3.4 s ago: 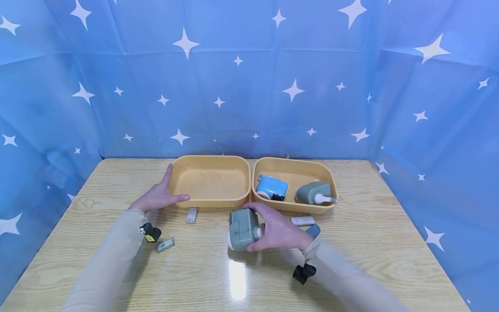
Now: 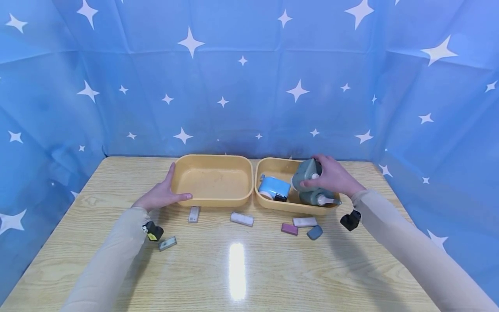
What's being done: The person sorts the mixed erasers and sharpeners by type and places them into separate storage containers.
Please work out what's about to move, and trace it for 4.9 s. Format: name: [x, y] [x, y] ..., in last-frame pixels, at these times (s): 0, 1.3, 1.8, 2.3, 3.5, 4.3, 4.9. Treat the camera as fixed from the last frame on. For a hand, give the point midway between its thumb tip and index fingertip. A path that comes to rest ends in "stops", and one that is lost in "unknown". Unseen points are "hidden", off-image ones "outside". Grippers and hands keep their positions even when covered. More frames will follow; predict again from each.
grey-green crank pencil sharpener: [307, 175] [296, 175] stops
right hand: [313, 170] [310, 169] [310, 180] [313, 194] [316, 220] [322, 228] [322, 230]

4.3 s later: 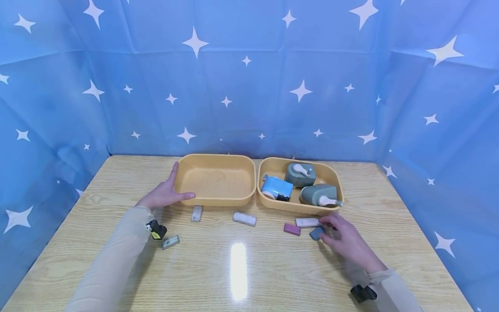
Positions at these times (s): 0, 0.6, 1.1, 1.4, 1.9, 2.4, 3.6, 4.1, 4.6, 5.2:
small dark blue eraser: [317, 233] [318, 233] [318, 232] [320, 230] [320, 227] [310, 226] [291, 227] [285, 226] [274, 224] [262, 220]
right hand: [325, 229] [325, 231] [324, 232] [326, 230] [326, 228] [318, 227] [298, 228] [291, 228] [280, 225] [269, 222]

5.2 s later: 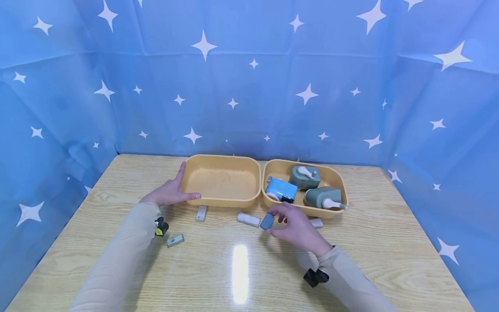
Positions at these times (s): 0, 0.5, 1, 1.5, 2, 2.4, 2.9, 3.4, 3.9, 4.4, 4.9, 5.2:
small dark blue eraser: [267, 221] [262, 220] [256, 215] [253, 209] [247, 204] [244, 198] [233, 194] [230, 186] [225, 177] [222, 186] stops
right hand: [273, 223] [268, 223] [262, 218] [259, 212] [251, 205] [248, 200] [237, 196] [234, 188] [229, 178] [224, 174] [227, 181] [230, 184]

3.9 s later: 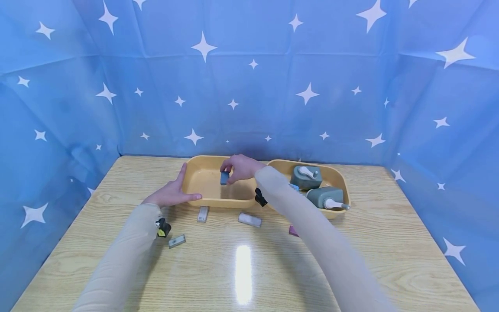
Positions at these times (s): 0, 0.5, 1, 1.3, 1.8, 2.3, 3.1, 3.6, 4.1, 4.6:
small dark blue eraser: [225, 178] [222, 187] stops
right hand: [230, 179] [225, 174] [228, 181] [230, 184] [229, 186] [234, 193] [240, 204] [244, 213] [249, 225] [257, 226]

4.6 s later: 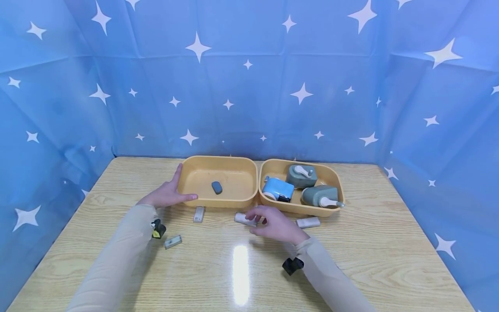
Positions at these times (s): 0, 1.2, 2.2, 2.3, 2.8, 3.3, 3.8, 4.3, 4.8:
long white eraser: [246, 219] [246, 219] [245, 219] [245, 219] [242, 220] [241, 220] [239, 219] [236, 216] [233, 214]
right hand: [253, 225] [250, 219] [250, 221] [249, 220] [247, 221] [246, 222] [244, 220] [241, 218] [239, 216]

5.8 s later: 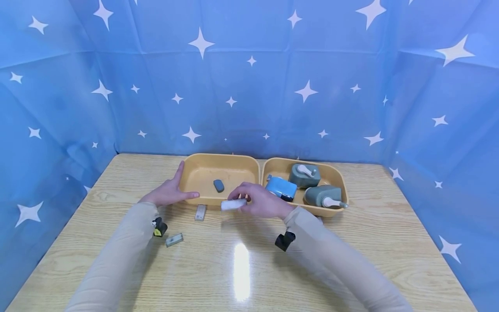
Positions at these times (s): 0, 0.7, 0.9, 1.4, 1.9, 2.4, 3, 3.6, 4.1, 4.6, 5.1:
long white eraser: [234, 204] [235, 199] [235, 197] [236, 191] [234, 180] [233, 173] [233, 170] [233, 178] stops
right hand: [240, 205] [241, 200] [241, 198] [241, 193] [240, 181] [240, 175] [241, 170] [239, 168] [232, 180] [225, 194] [219, 203]

